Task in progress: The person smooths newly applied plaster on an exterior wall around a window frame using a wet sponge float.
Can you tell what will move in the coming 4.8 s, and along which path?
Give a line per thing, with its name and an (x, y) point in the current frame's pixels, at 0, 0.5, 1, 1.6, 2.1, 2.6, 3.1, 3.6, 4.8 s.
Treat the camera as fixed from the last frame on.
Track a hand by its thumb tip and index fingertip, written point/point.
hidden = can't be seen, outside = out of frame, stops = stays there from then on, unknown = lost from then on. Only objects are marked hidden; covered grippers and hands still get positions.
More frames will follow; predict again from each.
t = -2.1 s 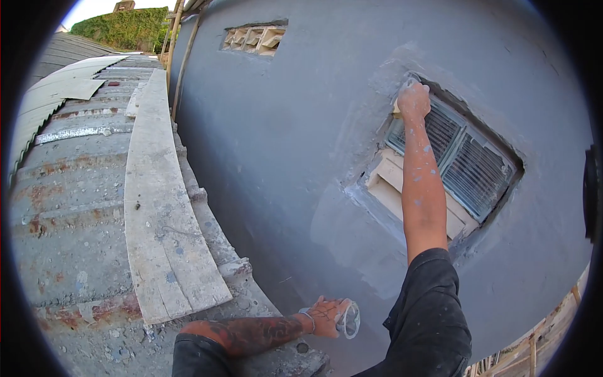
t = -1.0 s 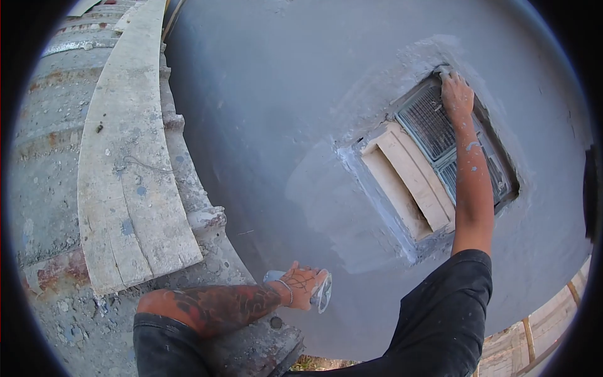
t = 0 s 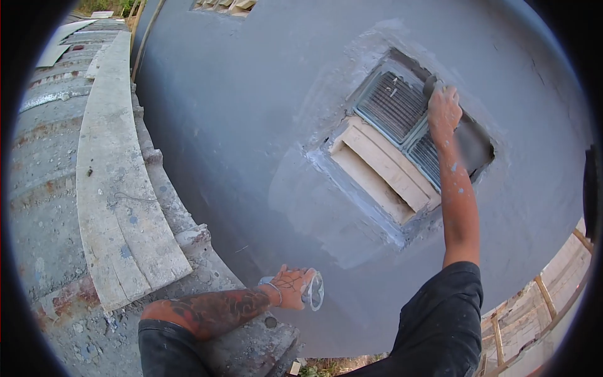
flat gray scraper with yellow sponge: (432, 89) (393, 64) (330, 223) (335, 320) (373, 290) (426, 116) (450, 127) (479, 155) (446, 117)
right hand: (437, 93)/(438, 86) (398, 62)/(406, 56) (332, 222)/(344, 206) (343, 321)/(338, 317) (367, 287)/(375, 282) (426, 128)/(439, 110) (447, 133)/(464, 133) (468, 157)/(487, 158) (444, 127)/(460, 122)

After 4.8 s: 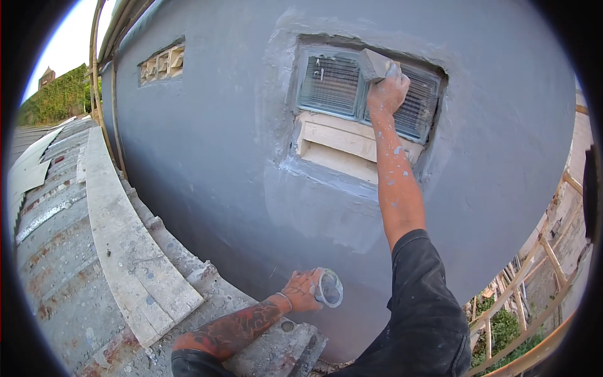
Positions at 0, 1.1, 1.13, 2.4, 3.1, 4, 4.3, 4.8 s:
flat gray scraper with yellow sponge: (377, 66) (305, 62) (309, 62) (329, 59) (292, 98) (291, 74) (288, 119) (307, 106)
right hand: (381, 77)/(393, 63) (315, 71)/(320, 56) (319, 71)/(326, 55) (338, 68)/(345, 52) (304, 93)/(298, 86) (306, 69)/(301, 66) (303, 115)/(296, 108) (314, 107)/(308, 95)

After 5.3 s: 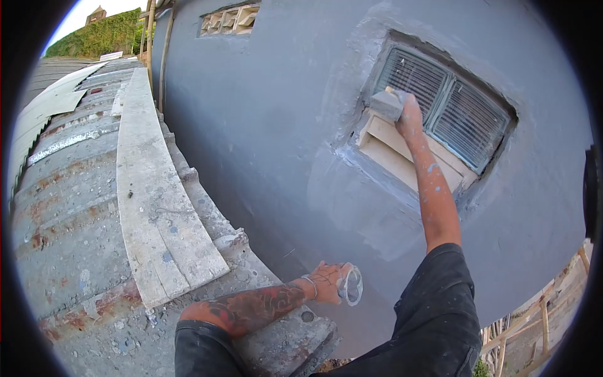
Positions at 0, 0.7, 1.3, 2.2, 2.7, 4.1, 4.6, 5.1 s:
plaster-smeared plastic cup: (350, 285) (348, 286) (349, 287) (349, 285) (351, 286) (352, 288) (357, 294) (361, 298)
flat gray scraper with yellow sponge: (387, 105) (381, 123) (458, 91) (437, 210) (345, 344) (335, 351) (368, 339) (392, 329)
left hand: (337, 300)/(346, 268) (338, 300)/(350, 266) (336, 302)/(349, 267) (339, 299)/(350, 264) (338, 302)/(348, 266) (340, 301)/(356, 271) (347, 305)/(366, 279) (351, 308)/(372, 285)
right hand: (394, 107)/(391, 92) (392, 121)/(391, 105) (460, 94)/(463, 78) (430, 212)/(442, 197) (339, 348)/(344, 344) (332, 352)/(332, 350) (371, 343)/(375, 335) (391, 338)/(407, 320)

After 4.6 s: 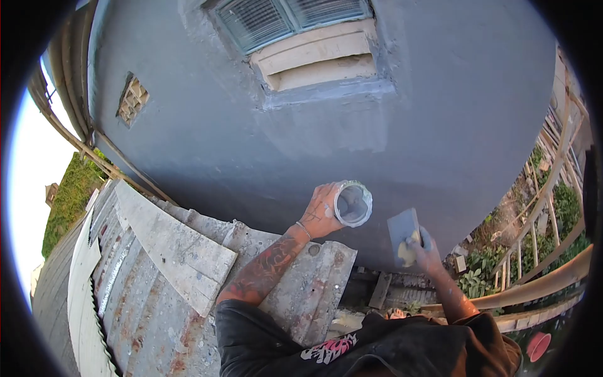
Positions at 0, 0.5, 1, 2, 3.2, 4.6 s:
plaster-smeared plastic cup: (351, 204) (353, 205) (348, 204) (342, 194) (347, 200) (349, 202)
flat gray scraper with yellow sponge: (405, 237) (397, 218) (379, 218) (376, 197) outside outside
left hand: (351, 219)/(347, 185) (354, 219)/(352, 187) (355, 214)/(352, 184) (347, 212)/(333, 178) (349, 218)/(339, 186) (349, 223)/(341, 190)
right hand: (409, 240)/(410, 229) (402, 228)/(406, 199) (385, 232)/(384, 207) (379, 193)/(376, 176) outside outside

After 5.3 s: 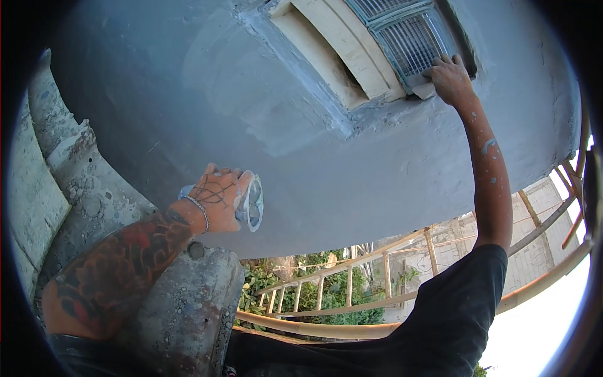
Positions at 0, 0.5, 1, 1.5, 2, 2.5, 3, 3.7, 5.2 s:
plaster-smeared plastic cup: (249, 202) (248, 203) (247, 204) (247, 203) (247, 203) (248, 203) (248, 203) (249, 205) (261, 188)
flat gray scraper with yellow sponge: (426, 86) (413, 94) (436, 82) (483, 81) (425, 95) (389, 119) (391, 125) (371, 144) (318, 214)
left hand: (232, 226)/(243, 179) (232, 225)/(243, 180) (231, 226)/(243, 185) (231, 225)/(242, 182) (231, 226)/(243, 180) (230, 227)/(243, 182) (231, 227)/(243, 181) (234, 230)/(245, 180) (249, 207)/(262, 166)
right hand: (438, 77)/(429, 75) (423, 85)/(419, 87) (407, 83)/(410, 85) (453, 69)/(454, 71) (395, 94)/(399, 96) (362, 116)/(366, 114) (384, 137)/(382, 124) (348, 139)/(351, 135) (323, 217)/(333, 197)

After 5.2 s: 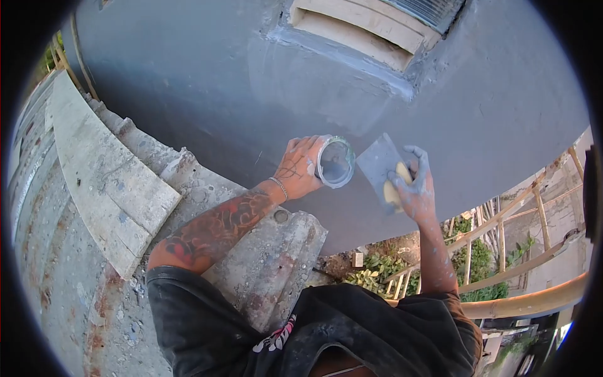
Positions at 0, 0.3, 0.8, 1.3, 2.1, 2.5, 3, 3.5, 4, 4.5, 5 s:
plaster-smeared plastic cup: (333, 161) (332, 169) (329, 166) (330, 165) (327, 158) (334, 164) (335, 164) (321, 156) (321, 162) (320, 166) (322, 170)
flat gray scraper with yellow sponge: (387, 173) (363, 189) (355, 191) (356, 193) (373, 180) (347, 207) (344, 213) (365, 195) outside outside outside
left hand: (327, 180)/(329, 143) (336, 181)/(346, 148) (329, 179)/(352, 159) (329, 179)/(354, 162) (332, 178)/(328, 141) (328, 173)/(345, 147) (331, 174)/(348, 149) (320, 174)/(316, 136) (316, 180)/(313, 145) (316, 184)/(314, 149) (319, 190)/(317, 152)
right hand: (391, 175)/(399, 155) (365, 201)/(376, 180) (355, 205)/(362, 183) (355, 205)/(362, 183) (381, 177)/(386, 167) (356, 198)/(354, 191) (351, 205)/(350, 195) (373, 187)/(372, 174) outside outside outside

